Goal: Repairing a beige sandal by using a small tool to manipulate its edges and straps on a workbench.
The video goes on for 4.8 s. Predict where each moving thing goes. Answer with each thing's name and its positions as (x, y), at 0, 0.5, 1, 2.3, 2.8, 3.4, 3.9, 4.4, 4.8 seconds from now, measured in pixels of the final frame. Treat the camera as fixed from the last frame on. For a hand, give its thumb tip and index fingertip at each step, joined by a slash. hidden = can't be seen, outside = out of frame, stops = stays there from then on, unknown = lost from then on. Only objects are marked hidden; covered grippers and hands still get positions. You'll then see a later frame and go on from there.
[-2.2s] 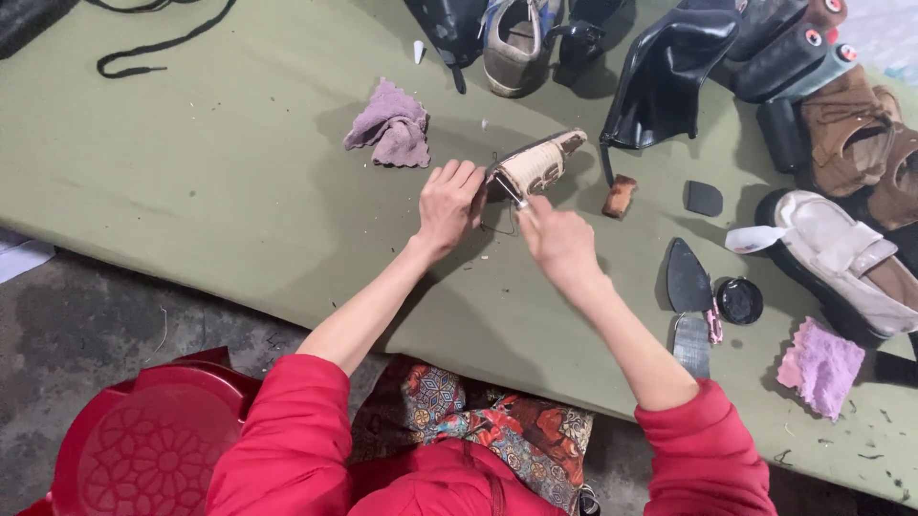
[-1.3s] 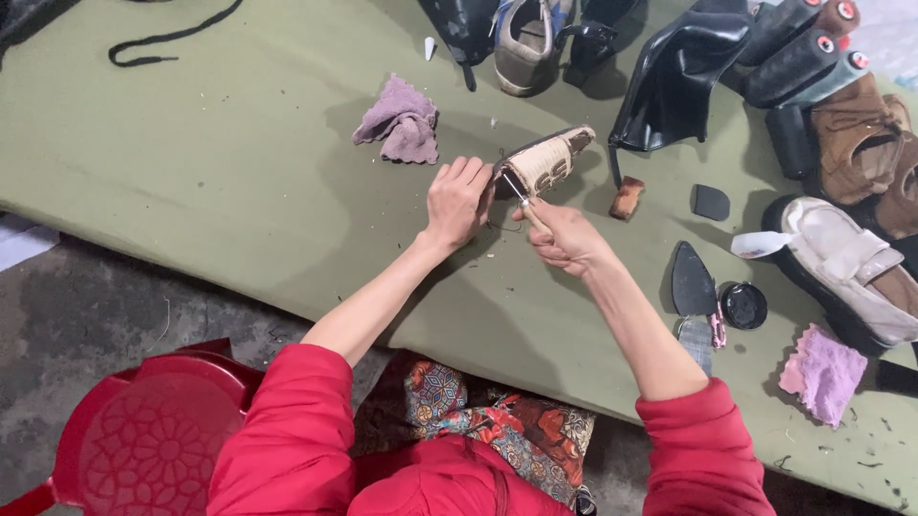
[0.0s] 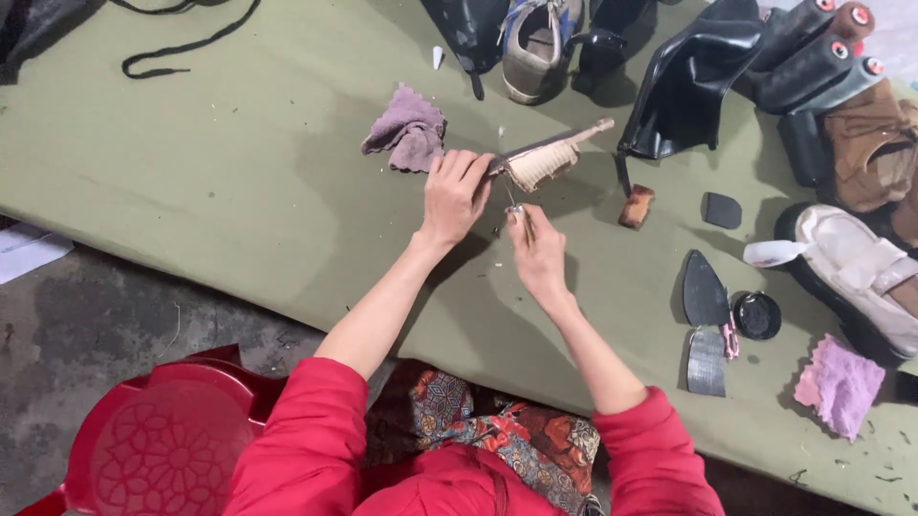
beige and brown slide sandal: (522, 161) (528, 178) (530, 160) (512, 162) (512, 162) (512, 162) (509, 157) (514, 186) (514, 184)
wooden-handled awl: (519, 216) (518, 226) (537, 195) (500, 111) (500, 111) (500, 111) (510, 119) (487, 239) (510, 227)
left hand: (489, 174)/(491, 160) (497, 182)/(500, 169) (493, 163)/(487, 145) (677, 372)/(609, 281) (690, 417)/(702, 422) (458, 161)/(453, 133) (483, 193)/(464, 143) (479, 187)/(479, 164) (485, 183)/(489, 168)
right hand: (516, 216)/(513, 213) (516, 229)/(516, 221) (537, 201)/(544, 178) (739, 147)/(714, 115) (687, 141)/(672, 143) (524, 205)/(521, 206) (550, 199)/(539, 195) (476, 256)/(509, 234) (507, 249)/(510, 237)

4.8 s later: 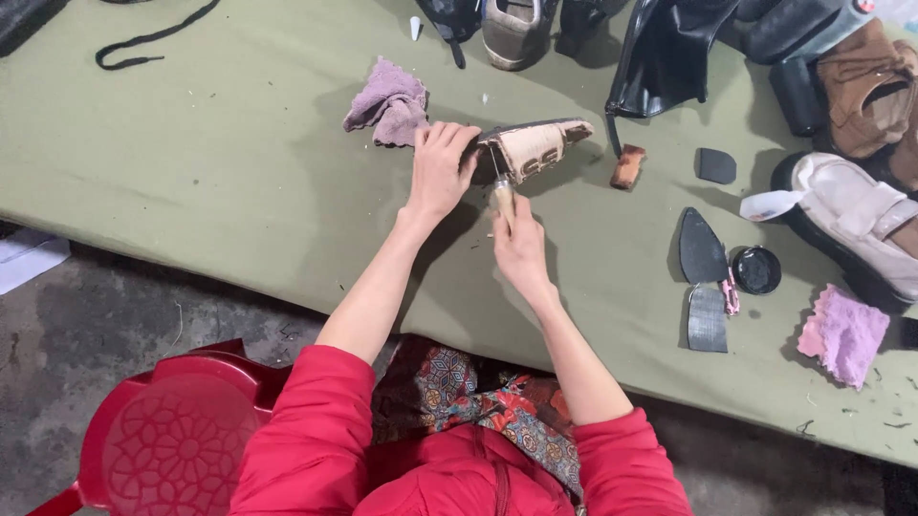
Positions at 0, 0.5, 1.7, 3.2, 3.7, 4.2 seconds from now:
wooden-handled awl: (503, 193) (505, 171) (512, 178) (496, 169) stops
left hand: (476, 152)/(478, 136) (481, 143)/(478, 128) (480, 151)/(484, 138) (483, 152)/(494, 123) stops
right hand: (502, 216)/(504, 205) (502, 175)/(506, 177) (514, 178)/(509, 185) (493, 185)/(507, 171) (510, 160)/(507, 162) (500, 170)/(503, 170)

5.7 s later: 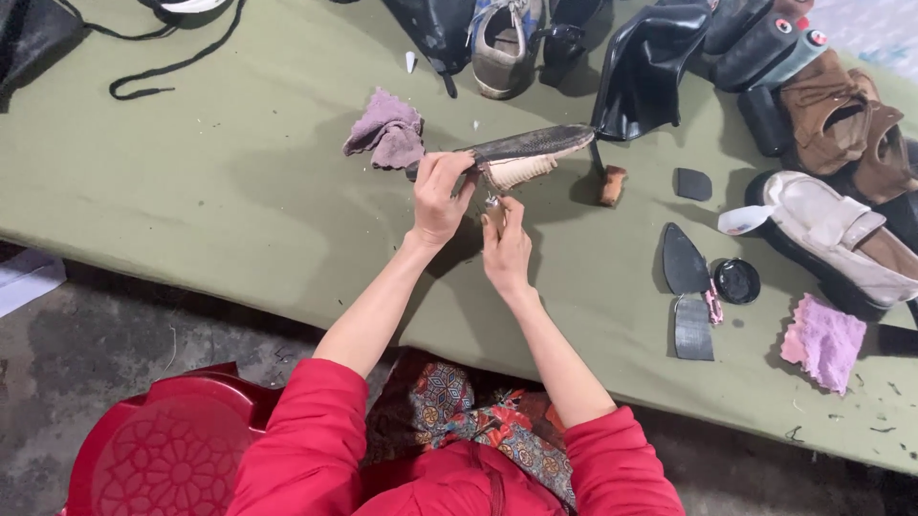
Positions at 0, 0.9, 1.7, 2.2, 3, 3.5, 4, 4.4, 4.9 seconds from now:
beige and brown slide sandal: (501, 155) (528, 185) (506, 173) (503, 173) (505, 162) (522, 177) (522, 179) (522, 177) (527, 188)
wooden-handled awl: (493, 209) (509, 230) (504, 218) (501, 210) (503, 181) (519, 196) (515, 196) (515, 191) (518, 205)
left hand: (475, 167)/(473, 161) (508, 198)/(510, 194) (482, 177)/(486, 163) (480, 175)/(480, 161) (486, 163)/(476, 153) (503, 168)/(496, 159) (499, 173)/(495, 164) (498, 177)/(496, 168) (497, 189)/(496, 181)
right hand: (489, 217)/(501, 205) (498, 236)/(506, 252) (495, 223)/(495, 239) (495, 219)/(507, 200) (493, 191)/(497, 143) (513, 199)/(518, 154) (507, 199)/(514, 159) (503, 200)/(513, 155) (505, 211)/(516, 164)

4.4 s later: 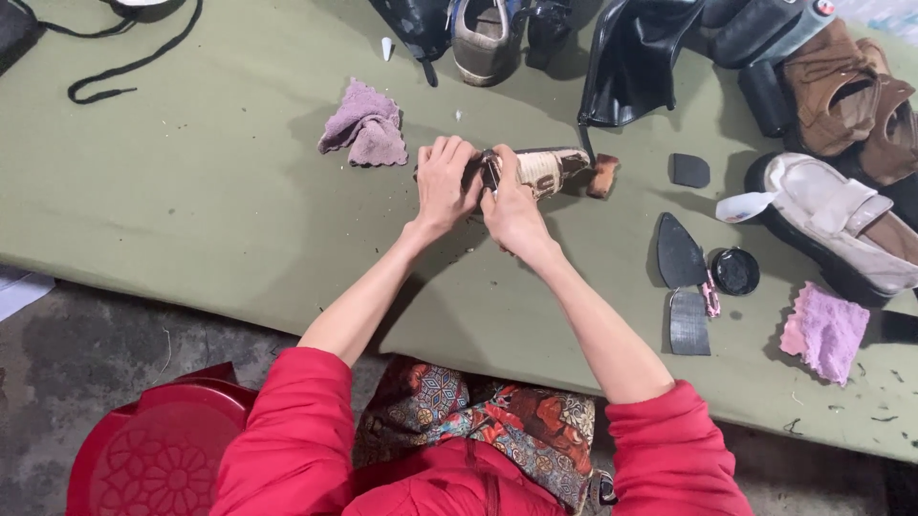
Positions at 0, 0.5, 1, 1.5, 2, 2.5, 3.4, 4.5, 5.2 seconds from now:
beige and brown slide sandal: (505, 172) (510, 184) (503, 181) (504, 170) (487, 183) (483, 179) (486, 181) (485, 165) (493, 156)
wooden-handled awl: (495, 189) (499, 204) (493, 205) (502, 210) hidden hidden (483, 199) (488, 210) (488, 208)
left hand: (481, 170)/(478, 161) (480, 183)/(478, 175) (477, 180)/(476, 165) (473, 173)/(468, 161) (459, 177)/(453, 174) (456, 164)/(448, 178) (461, 169)/(449, 178) (471, 163)/(456, 161) (468, 174)/(459, 155)
right hand: (482, 199)/(491, 150) (485, 211)/(496, 160) (486, 212)/(490, 158) (502, 230)/(509, 176) (491, 193)/(497, 176) (483, 187)/(487, 187) (487, 194)/(480, 211) (486, 219)/(493, 206) (484, 213)/(491, 194)

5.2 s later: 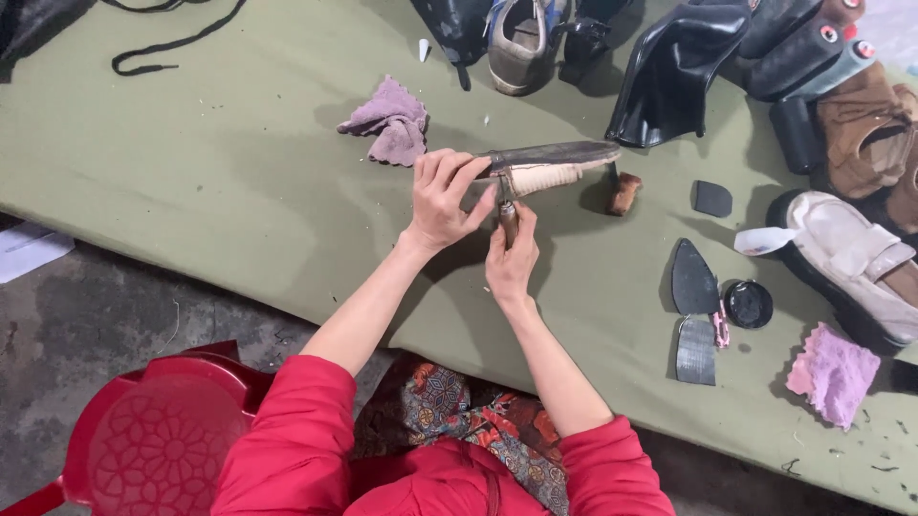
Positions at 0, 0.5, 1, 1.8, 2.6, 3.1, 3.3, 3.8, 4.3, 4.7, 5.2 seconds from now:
beige and brown slide sandal: (519, 166) (531, 164) (512, 173) (506, 170) (504, 165) stops
wooden-handled awl: (508, 216) (535, 212) (507, 219) (504, 215) (494, 214) (494, 212) (493, 211) (493, 211) (496, 204) stops
left hand: (493, 182)/(487, 162) (461, 171)/(443, 132) (445, 126)/(452, 116) (487, 147)/(488, 143) (461, 158)/(466, 154) (387, 211)/(387, 209) (345, 192)/(344, 174) (471, 177)/(471, 156) stops
right hand: (504, 221)/(513, 204) (529, 218)/(536, 203) (500, 220)/(502, 217) (493, 220)/(494, 217) (482, 218)/(483, 214) (482, 220)/(485, 214) (482, 218)/(485, 212) (485, 217)/(490, 209) (503, 201)/(481, 204) (493, 212)/(505, 202) (492, 202)/(492, 208)

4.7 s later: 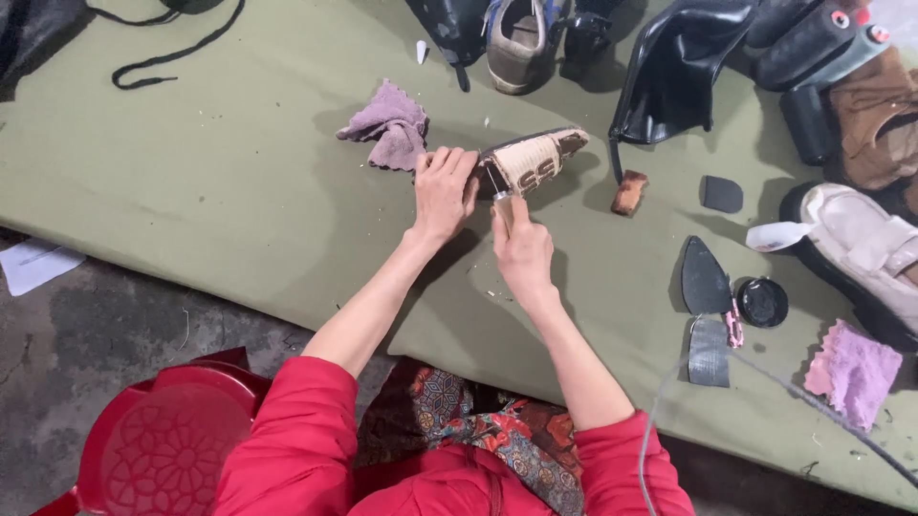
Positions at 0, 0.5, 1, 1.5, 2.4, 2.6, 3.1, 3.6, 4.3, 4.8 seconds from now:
left hand: (476, 174)/(476, 162) (474, 176)/(476, 162) (474, 179)/(478, 165) (478, 179)/(480, 163) (478, 169)/(480, 160) (473, 165)/(476, 160) (471, 152)/(472, 153) (468, 159)/(466, 161) (477, 150)/(472, 155) (485, 151)/(472, 143)
right hand: (497, 215)/(509, 205) (495, 206)/(496, 211) (499, 203)/(483, 212) (501, 206)/(482, 210) (491, 211)/(479, 214) (491, 213)/(476, 212) (490, 213)/(476, 210) (484, 219)/(480, 213) (487, 220)/(490, 217) (489, 221)/(490, 219)

